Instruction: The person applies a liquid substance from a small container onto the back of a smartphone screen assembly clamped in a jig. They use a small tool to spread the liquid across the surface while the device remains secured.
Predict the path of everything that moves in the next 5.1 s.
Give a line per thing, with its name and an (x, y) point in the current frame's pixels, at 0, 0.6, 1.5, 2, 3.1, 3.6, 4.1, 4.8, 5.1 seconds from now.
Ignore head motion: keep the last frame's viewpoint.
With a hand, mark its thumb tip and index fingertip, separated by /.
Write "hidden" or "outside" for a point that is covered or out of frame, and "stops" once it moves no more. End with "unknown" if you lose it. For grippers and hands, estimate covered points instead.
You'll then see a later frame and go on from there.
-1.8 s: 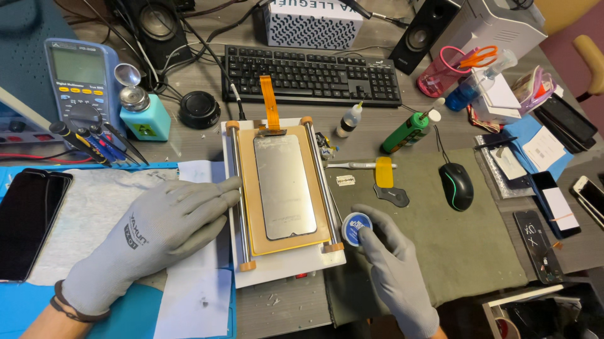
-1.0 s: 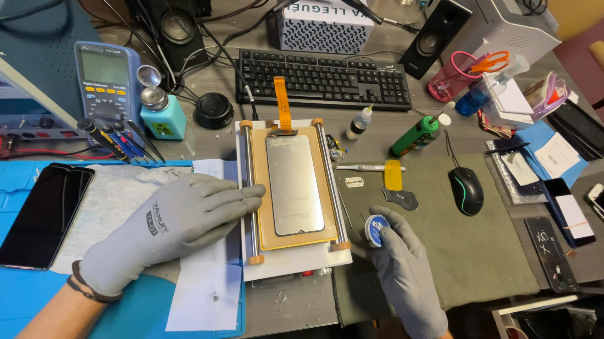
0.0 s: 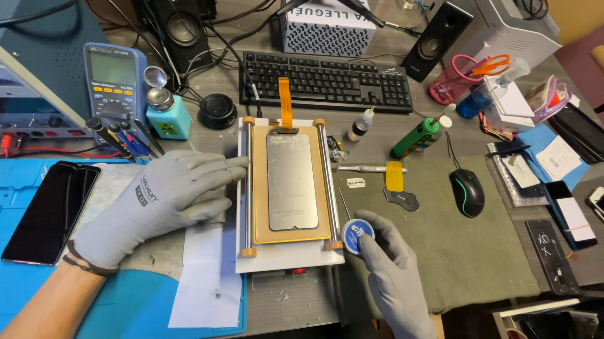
small round spool with blue label: (358, 236) (369, 239) (381, 252) (372, 250) (357, 237) (357, 232) (368, 240) (377, 249) (375, 253)
left hand: (229, 199)/(239, 175) (232, 209)/(252, 174) (226, 224)/(265, 189) (225, 190)/(261, 176) (224, 168)/(255, 148) (226, 168)/(254, 148) (231, 198)/(253, 170) (242, 230)/(266, 196) (240, 214)/(268, 188)
right hand: (363, 237)/(356, 215) (372, 239)/(370, 220) (386, 248)/(380, 231) (380, 248)/(369, 231) (362, 235)/(357, 217) (361, 232)/(358, 213) (374, 236)/(367, 221) (382, 243)/(373, 230) (381, 245)/(368, 233)

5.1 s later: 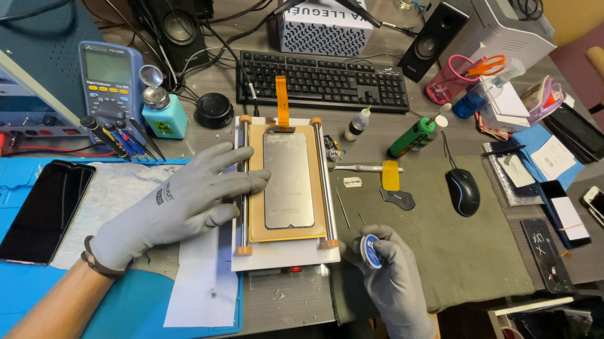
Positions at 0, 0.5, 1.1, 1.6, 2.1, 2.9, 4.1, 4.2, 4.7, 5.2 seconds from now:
small round spool with blue label: (371, 251) (364, 251) (360, 246) (355, 239) (351, 229) (345, 220) (355, 233) (356, 235) (357, 242) (348, 245)
left hand: (235, 212)/(264, 186) (226, 191)/(261, 169) (225, 183)/(254, 159) (222, 175)/(248, 154) (218, 170)/(243, 147) (214, 154)/(240, 135) (222, 193)/(246, 161) (223, 198)/(247, 166) (231, 215)/(252, 180) (228, 207)/(253, 173)
right hand: (377, 243)/(364, 232) (367, 243)/(362, 232) (366, 240)/(362, 227) (361, 233)/(356, 219) (359, 225)/(352, 211) (352, 220)/(346, 202) (364, 225)/(355, 215) (363, 226)/(354, 217) (364, 230)/(349, 229) (350, 232)/(336, 228)

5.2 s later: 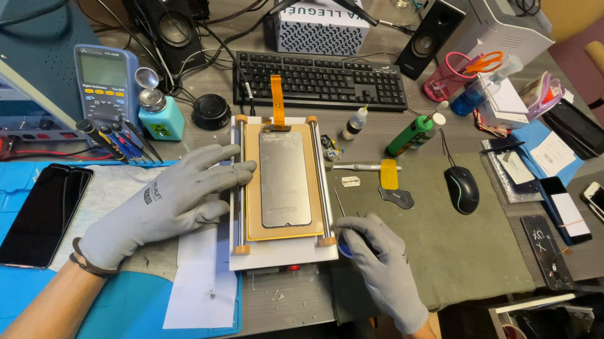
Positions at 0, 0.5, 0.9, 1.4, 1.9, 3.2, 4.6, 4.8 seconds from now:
small round spool with blue label: (347, 245) (344, 237) (346, 230) (350, 217) (349, 214) (355, 221) (360, 226) (360, 220)
left hand: (226, 209)/(251, 174) (224, 195)/(250, 167) (221, 187)/(245, 162) (215, 178)/(239, 153) (216, 174)/(237, 148) (223, 195)/(244, 159) (222, 209)/(248, 172) (223, 202)/(248, 172)
right hand: (349, 232)/(335, 228) (345, 227)/(330, 219) (344, 223)/(332, 216) (344, 209)/(335, 204) (340, 214)/(337, 201) (336, 218)/(340, 211) (344, 224)/(346, 220) (343, 218)/(346, 214)

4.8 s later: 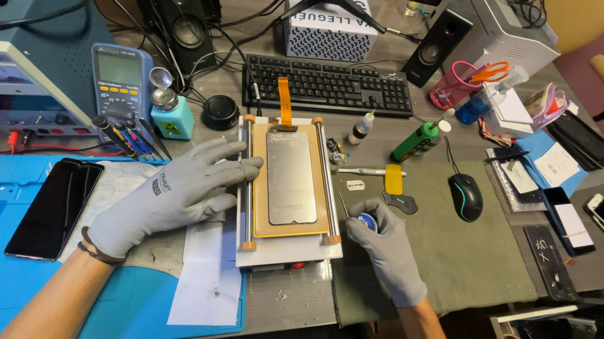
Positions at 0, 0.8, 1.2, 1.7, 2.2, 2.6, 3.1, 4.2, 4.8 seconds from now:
small round spool with blue label: (365, 223) (360, 210) (357, 209) (358, 210) (363, 213) (363, 219) (366, 219) (367, 209) (357, 213)
left hand: (233, 201)/(258, 172) (218, 191)/(240, 162) (215, 184)/(235, 154) (219, 182)/(241, 150) (226, 189)/(248, 158) (229, 194)/(251, 163) (234, 202)/(253, 168) stops
right hand: (349, 221)/(352, 217) (345, 208)/(349, 204) (340, 206)/(344, 202) (342, 207)/(346, 200) (346, 209)/(352, 204) (352, 211)/(359, 204) (359, 207)/(364, 204) (362, 214)/(354, 200) (358, 212)/(350, 189)

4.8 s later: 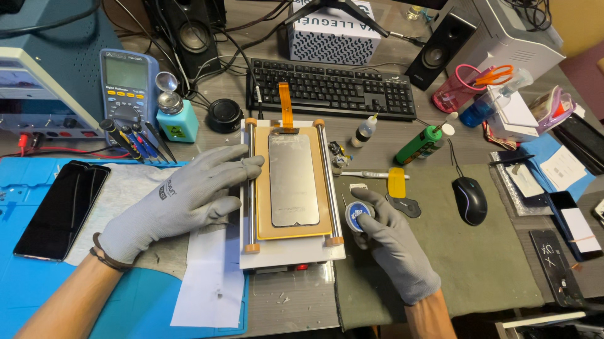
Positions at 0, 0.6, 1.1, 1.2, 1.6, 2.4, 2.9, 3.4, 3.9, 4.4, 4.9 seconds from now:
small round spool with blue label: (359, 216) (348, 207) (356, 211) (356, 211) (353, 219) (346, 211) (351, 213) (359, 213) (363, 212) (356, 214) (347, 203)
left hand: (237, 204)/(257, 169) (237, 205)/(256, 171) (246, 212)/(265, 182) (245, 210)/(265, 180) (241, 194)/(266, 169) (235, 184)/(258, 158) (235, 216)/(256, 175) (239, 240)/(262, 195) (245, 241)/(266, 193) (223, 225)/(250, 179) (214, 237)/(229, 190)
right hand: (360, 214)/(352, 192) (356, 197)/(340, 190) (361, 203)/(347, 194) (361, 202)/(347, 195) (356, 206)/(338, 204) (355, 199)/(336, 195) (360, 203)/(344, 197) (362, 204)/(347, 198) (365, 201)/(351, 197) (371, 219)/(350, 204) (355, 193)/(339, 186)

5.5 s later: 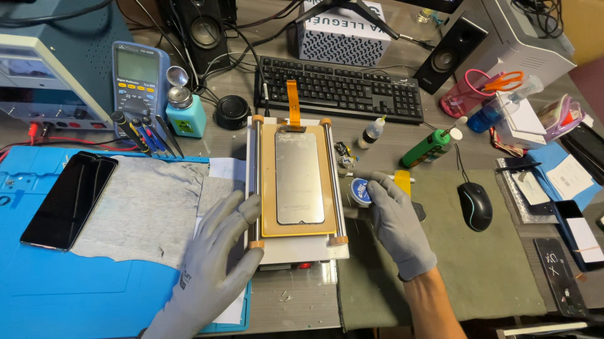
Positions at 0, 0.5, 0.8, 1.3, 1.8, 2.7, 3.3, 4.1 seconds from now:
small round spool with blue label: (361, 190) (349, 176) (349, 159) (345, 167) (354, 171) (356, 177) (349, 176) (352, 165)
left hand: (255, 246)/(262, 207) (244, 252)/(246, 214) (259, 258)/(262, 219) (235, 248)/(240, 206) (237, 248)/(245, 202) (243, 249)/(247, 208) (246, 245)/(250, 206) (256, 246)/(264, 200)
right hand: (371, 182)/(357, 176) (357, 166)/(343, 161) (356, 150)/(344, 144) (353, 157)/(338, 151) (355, 169)/(349, 163) (359, 175)/(350, 162) (352, 168)/(340, 162) (354, 156)/(355, 153)

